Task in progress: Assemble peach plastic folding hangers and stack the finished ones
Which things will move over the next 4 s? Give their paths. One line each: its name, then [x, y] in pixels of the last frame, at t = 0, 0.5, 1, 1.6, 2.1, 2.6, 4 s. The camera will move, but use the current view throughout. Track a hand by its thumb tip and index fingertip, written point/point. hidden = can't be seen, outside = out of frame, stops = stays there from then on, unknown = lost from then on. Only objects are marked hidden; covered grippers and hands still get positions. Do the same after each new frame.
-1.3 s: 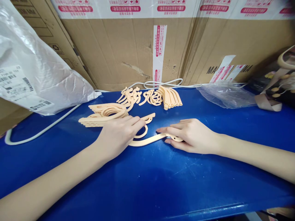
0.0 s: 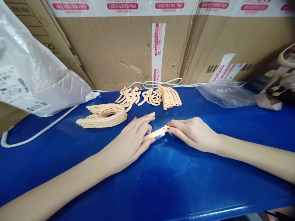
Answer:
peach plastic folding hanger body: [149, 131] [153, 131] [153, 130] [153, 132] [154, 133] [145, 139] [155, 139]
peach plastic hanger arm piece: [171, 128] [172, 133] [175, 131] [174, 135] [176, 137] [178, 149] [168, 127]
left hand: [153, 139]/[152, 138] [155, 142]/[157, 141] [155, 140]/[159, 138] [154, 141]/[160, 137] [155, 143]/[157, 144] [150, 136]/[152, 136] [136, 131]/[153, 128]
right hand: [169, 131]/[168, 132] [167, 137]/[172, 137] [167, 135]/[174, 135] [168, 136]/[177, 135] [167, 138]/[178, 137] [170, 158]/[174, 147] [176, 131]/[166, 138]

